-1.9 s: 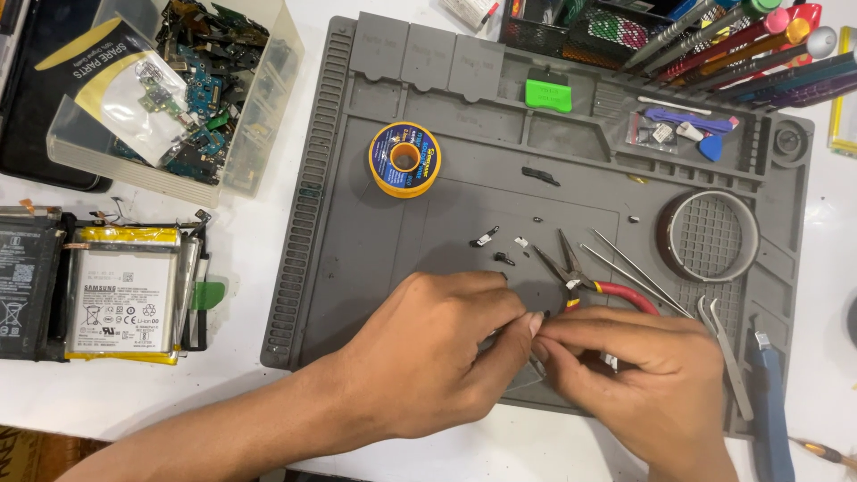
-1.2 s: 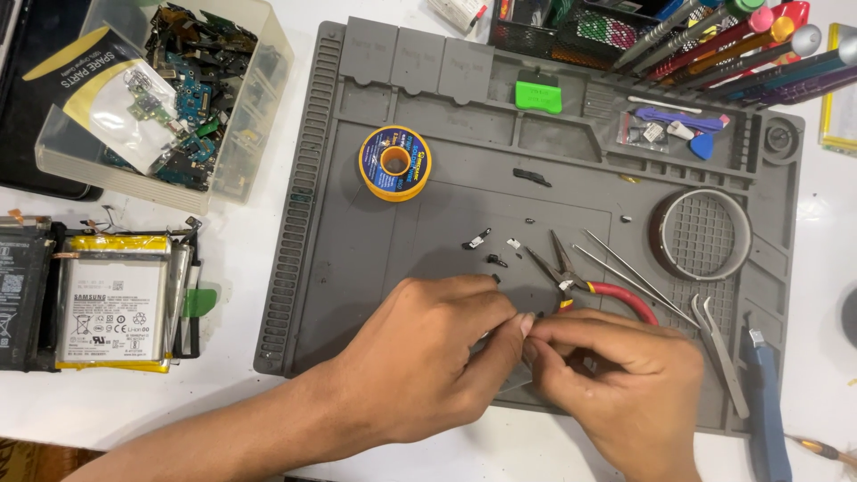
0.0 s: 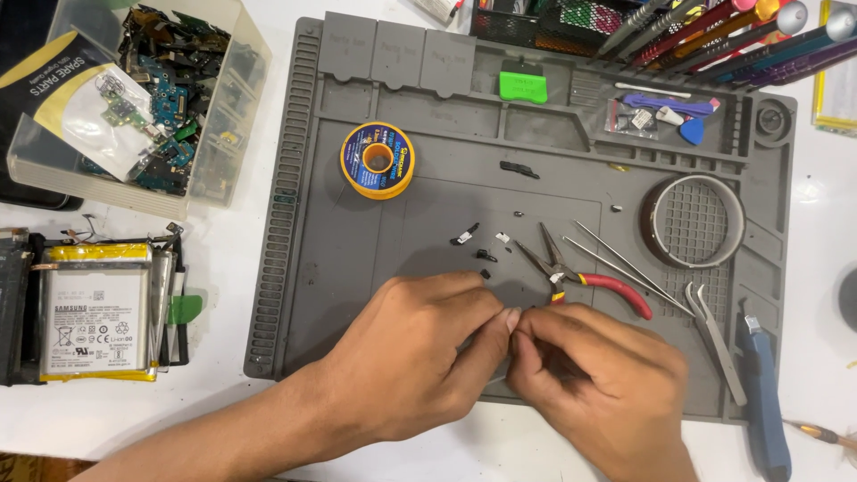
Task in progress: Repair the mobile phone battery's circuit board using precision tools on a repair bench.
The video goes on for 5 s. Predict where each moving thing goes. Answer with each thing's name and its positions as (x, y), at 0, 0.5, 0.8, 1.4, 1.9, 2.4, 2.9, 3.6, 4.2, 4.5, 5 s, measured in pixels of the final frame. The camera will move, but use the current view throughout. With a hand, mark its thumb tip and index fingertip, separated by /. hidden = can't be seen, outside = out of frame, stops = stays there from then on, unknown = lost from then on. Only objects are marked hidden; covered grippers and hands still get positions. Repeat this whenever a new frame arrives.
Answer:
white phone battery with circuit board: (501, 370) (506, 394) (504, 395) (512, 357) (510, 352) (512, 350) (505, 358) (509, 332) (565, 328) (549, 339) (547, 334)
left hand: (502, 321)/(468, 349) (523, 327)/(463, 364) (521, 331)/(468, 369) (506, 315)/(478, 339) (498, 306)/(471, 336) (503, 311)/(467, 343) (502, 312)/(469, 342) (499, 261)/(496, 306) (518, 297)/(531, 275) (524, 318)/(532, 296) (516, 293)/(523, 300)
right hand: (517, 326)/(523, 334) (547, 352)/(538, 349) (547, 357)/(539, 352) (528, 334)/(525, 334) (520, 330)/(516, 317) (517, 331)/(513, 324) (516, 322)/(512, 332) (522, 340)/(527, 289) (546, 332)/(546, 328) (542, 333)/(532, 324) (543, 320)/(540, 300)

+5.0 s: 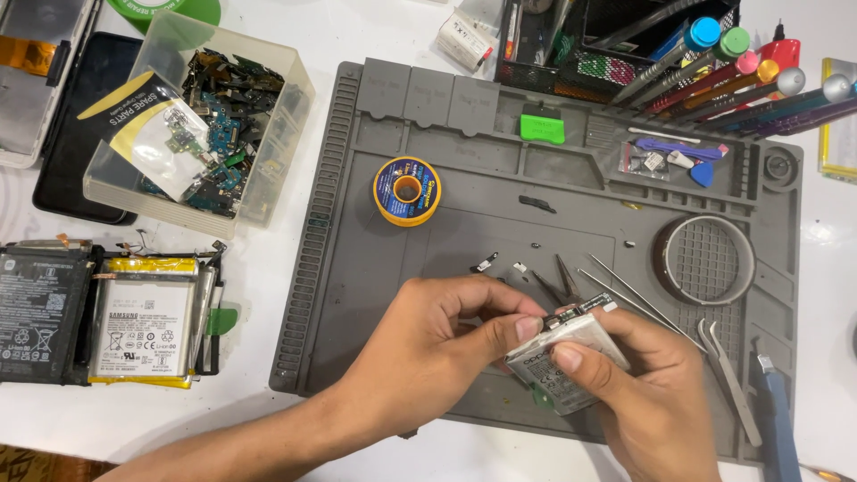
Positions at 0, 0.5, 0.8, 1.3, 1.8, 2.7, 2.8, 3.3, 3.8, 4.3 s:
white phone battery with circuit board: (564, 363) (564, 366) (564, 370) (562, 371) (563, 374) (555, 376) (554, 376) (559, 372) (552, 376) (552, 379)
left hand: (536, 323)/(541, 330) (545, 338)/(552, 334) (548, 352)/(557, 346) (545, 346)/(554, 345) (549, 344)/(552, 350) (528, 333)/(497, 362) (526, 337)/(493, 366) (529, 344)/(547, 331) (514, 333)/(500, 354) (510, 354)/(500, 367)
right hand: (559, 350)/(556, 331) (574, 346)/(564, 347) (573, 349)/(571, 339) (567, 345)/(565, 343) (570, 350)/(568, 341) (547, 349)/(544, 344) (545, 349)/(540, 339) (556, 342)/(550, 339) (539, 349)/(538, 354) (544, 355)/(543, 360)

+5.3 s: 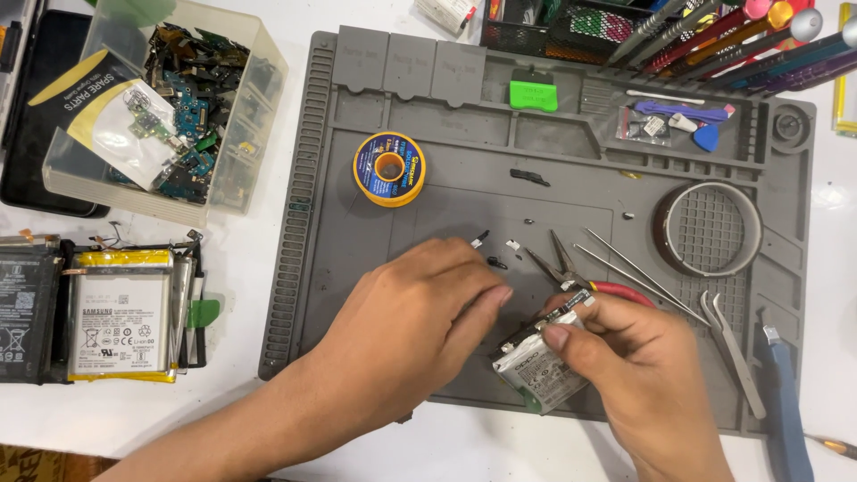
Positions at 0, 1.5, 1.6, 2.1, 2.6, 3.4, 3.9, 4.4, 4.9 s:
left hand: (499, 296)/(496, 305) (504, 311)/(501, 328) (499, 308)/(496, 330) (512, 320)/(520, 320) (513, 321)/(519, 327) (514, 328)/(513, 341) (506, 326)/(503, 334) (510, 332)/(517, 336) (504, 327)/(501, 336)
right hand: (546, 331)/(538, 334) (529, 324)/(537, 349) (529, 325)/(541, 353) (537, 321)/(550, 353) (538, 323)/(531, 333) (532, 330)/(540, 354) stops

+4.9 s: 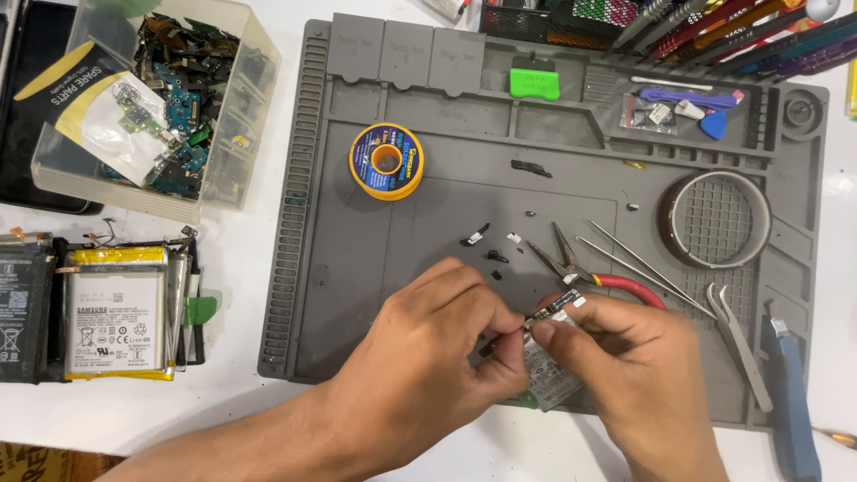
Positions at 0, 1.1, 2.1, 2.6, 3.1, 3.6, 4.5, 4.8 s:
left hand: (504, 323)/(502, 334) (498, 337)/(477, 349) (513, 337)/(514, 354) (507, 342)/(517, 338) (505, 337)/(503, 345) (499, 338)/(494, 356) (509, 342)/(512, 356) (505, 338)/(514, 353)
right hand: (535, 329)/(542, 349) (531, 336)/(535, 343) (560, 330)/(553, 323) (559, 326)/(559, 318) (542, 327)/(542, 327) (541, 330)/(544, 334) (555, 330)/(557, 321) (555, 326)/(556, 319)

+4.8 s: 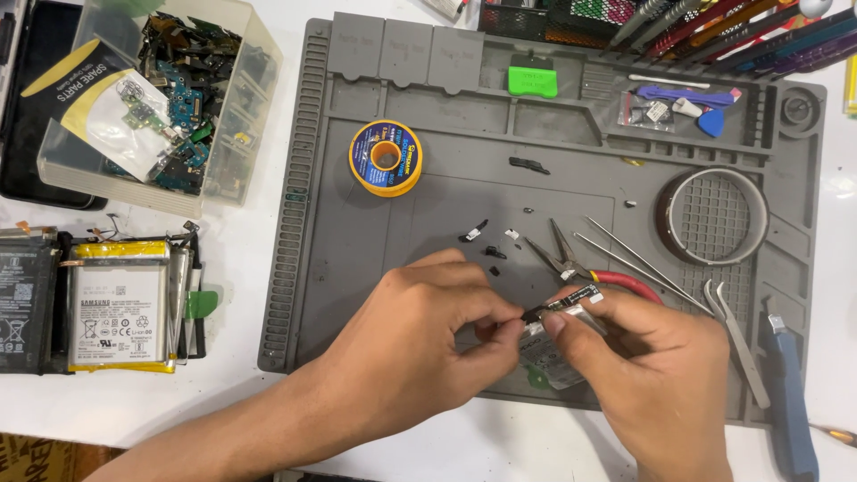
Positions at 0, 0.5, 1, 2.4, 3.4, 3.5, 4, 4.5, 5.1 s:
white phone battery with circuit board: (554, 349) (552, 346) (551, 344) (541, 329) (543, 339) stops
left hand: (502, 330)/(511, 344) (505, 310)/(487, 344) (497, 326)/(490, 338) (511, 299)/(504, 305) (488, 290)/(509, 269) (488, 280)/(510, 278) (496, 319)/(496, 328) (482, 308)/(469, 325) (495, 322)/(500, 323)
right hand: (553, 319)/(553, 313) (547, 317)/(541, 307) (551, 318)/(551, 308) (537, 307)/(535, 296) (565, 307)/(551, 301) (569, 307)/(552, 298) (558, 304)/(545, 301) (551, 303)/(539, 300) (559, 304)/(547, 299)

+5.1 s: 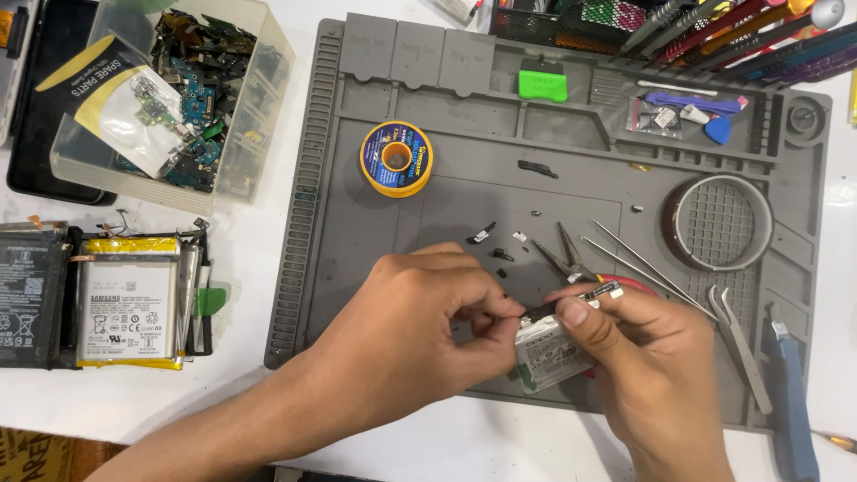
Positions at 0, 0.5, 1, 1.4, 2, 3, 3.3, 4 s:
white phone battery with circuit board: (553, 347) (556, 354) (568, 364) (563, 356) (555, 350) (546, 356) stops
left hand: (504, 325)/(510, 326) (501, 336)/(500, 341) (520, 354)/(516, 353) (466, 287)/(462, 296) (528, 328)/(531, 315) (494, 339)/(487, 347) (498, 340)/(502, 346) (501, 338)/(507, 345)
right hand: (566, 308)/(554, 303) (568, 315)/(555, 310) (587, 323)/(566, 320) (576, 314)/(561, 306) (560, 311)/(546, 307) (533, 327)/(523, 324) (543, 325)/(532, 318) (544, 325)/(536, 319)

